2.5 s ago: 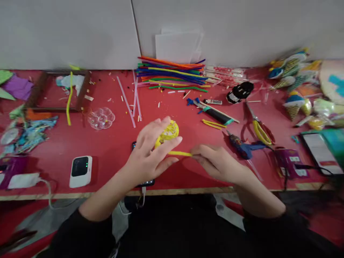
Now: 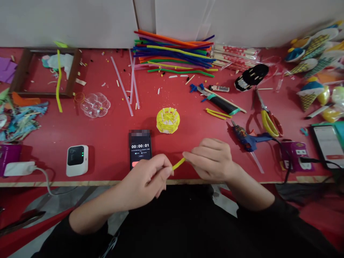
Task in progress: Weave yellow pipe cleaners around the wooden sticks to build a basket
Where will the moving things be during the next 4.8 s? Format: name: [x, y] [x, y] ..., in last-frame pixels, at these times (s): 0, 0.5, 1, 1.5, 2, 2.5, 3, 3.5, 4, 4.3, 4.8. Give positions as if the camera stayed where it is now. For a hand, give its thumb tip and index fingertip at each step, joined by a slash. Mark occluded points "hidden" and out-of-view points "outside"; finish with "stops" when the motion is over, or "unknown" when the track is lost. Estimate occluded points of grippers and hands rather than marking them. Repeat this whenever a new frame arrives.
long yellow pipe cleaner: [178, 163] [183, 138] [181, 132] [181, 152] [187, 148] [168, 167] [184, 144] [154, 180] [179, 165] [181, 163] [182, 162]
left hand: [169, 167]/[167, 178] [141, 152]/[140, 159] [123, 149]/[128, 154] [184, 153]/[181, 154] [188, 152]/[188, 156] [186, 151]/[181, 155] [180, 144]/[177, 150] [175, 145]/[171, 151] [173, 148]/[173, 153] [175, 147]/[175, 154] [176, 148]/[175, 155]
right hand: [189, 158]/[182, 161] [219, 127]/[216, 130] [227, 120]/[225, 126] [184, 156]/[184, 157] [187, 149]/[185, 144] [182, 146]/[180, 145] [182, 147]/[183, 150] [179, 147]/[180, 154] [182, 150]/[181, 154] [183, 151]/[182, 153] [186, 146]/[184, 152]

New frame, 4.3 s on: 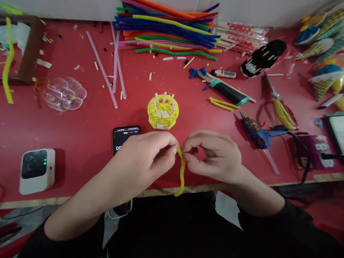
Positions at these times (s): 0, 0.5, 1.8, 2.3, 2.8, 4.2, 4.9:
long yellow pipe cleaner: [182, 172] [183, 170] [193, 161] [185, 163] [187, 168] hidden [190, 190]
left hand: [172, 149]/[172, 158] [173, 151]/[174, 160] [189, 167]/[201, 177] [176, 173]/[187, 185] [180, 175]/[191, 185] unknown
right hand: [184, 153]/[183, 156] [188, 147]/[186, 156] [190, 157]/[195, 152] [196, 169]/[190, 171] [197, 169]/[192, 171] [207, 152]/[205, 162] [199, 185]/[189, 187]

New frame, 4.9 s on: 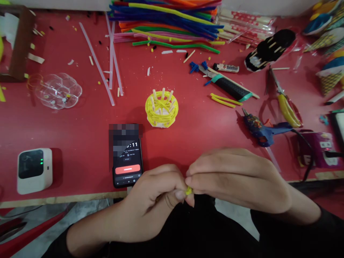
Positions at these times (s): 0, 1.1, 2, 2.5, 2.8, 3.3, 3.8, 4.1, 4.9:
long yellow pipe cleaner: [189, 191] [166, 151] [204, 172] [201, 156] [198, 155] [186, 176] [177, 186] [193, 179] [205, 172]
left hand: [187, 190]/[190, 211] [168, 158]/[180, 161] [197, 168]/[193, 171] [196, 166]/[189, 177] [195, 167]/[189, 178] [183, 165]/[178, 177] [169, 164]/[178, 166] [154, 152]/[142, 130] [137, 148]/[127, 121]
right hand: [198, 187]/[188, 189] [195, 84]/[190, 87] [205, 170]/[205, 178] [206, 149]/[211, 146] [199, 146]/[208, 144] [198, 173]/[187, 177] [183, 175]/[164, 179] [196, 145]/[179, 146] [216, 126]/[216, 120]

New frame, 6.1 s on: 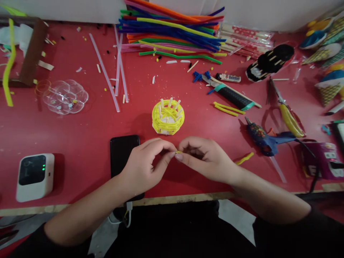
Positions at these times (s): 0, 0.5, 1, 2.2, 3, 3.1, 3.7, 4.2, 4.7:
long yellow pipe cleaner: [180, 153] [180, 158] [209, 177] [190, 184] [189, 190] [189, 190] [173, 198] [175, 195] [185, 189]
left hand: [172, 152]/[174, 156] [180, 160]/[178, 166] [180, 162]/[178, 168] [174, 159]/[177, 164] [175, 154]/[179, 158] [174, 154]/[179, 157] [177, 159]/[179, 162] [172, 152]/[172, 156] [164, 148]/[166, 155]
right hand: [174, 158]/[178, 161] [183, 159]/[180, 163] [181, 159]/[184, 160] [184, 160]/[179, 160] [186, 153]/[180, 156] [185, 154]/[180, 155] [214, 132]/[213, 142] [179, 155]/[175, 152] [174, 153]/[174, 157]

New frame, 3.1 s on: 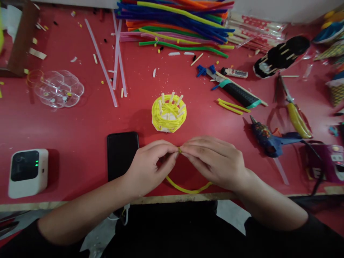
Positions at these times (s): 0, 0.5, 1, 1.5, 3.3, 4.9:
long yellow pipe cleaner: [188, 191] [171, 198] [173, 196] [184, 190] [207, 159] [207, 159]
yellow woven basket with wooden sticks: [169, 113] [169, 113] [169, 113] [169, 113] [166, 113] [149, 108]
blue hot glue gun: [269, 140] [269, 140] [269, 140] [269, 140] outside outside
left hand: [174, 153]/[179, 156] [177, 158]/[179, 162] [172, 150]/[171, 155] [164, 146]/[166, 154] [172, 130]/[152, 89] [162, 128]/[142, 104]
right hand: [186, 153]/[180, 155] [217, 130]/[215, 141] [179, 154]/[175, 151] [173, 152]/[173, 156] [343, 124]/outside [303, 92]/[312, 103]

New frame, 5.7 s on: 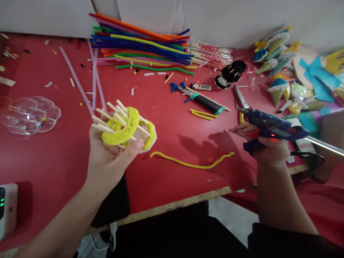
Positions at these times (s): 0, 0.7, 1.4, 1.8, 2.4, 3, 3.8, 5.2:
yellow woven basket with wooden sticks: [128, 130] [121, 127] [122, 130] [133, 133] [145, 141] [146, 143] [146, 143] [154, 148]
blue hot glue gun: [271, 126] [225, 144] [217, 119] [214, 136] [211, 166] [211, 166] [215, 165] [223, 171]
left hand: [145, 147]/[117, 130] [136, 141]/[111, 124] [142, 144]/[113, 123] [148, 150]/[122, 119] [155, 157]/[135, 125] [156, 161]/[134, 127] [154, 157]/[135, 127] [157, 169]/[146, 130]
right hand: [256, 140]/[246, 135] [218, 155]/[208, 136] [206, 131]/[205, 122] unknown

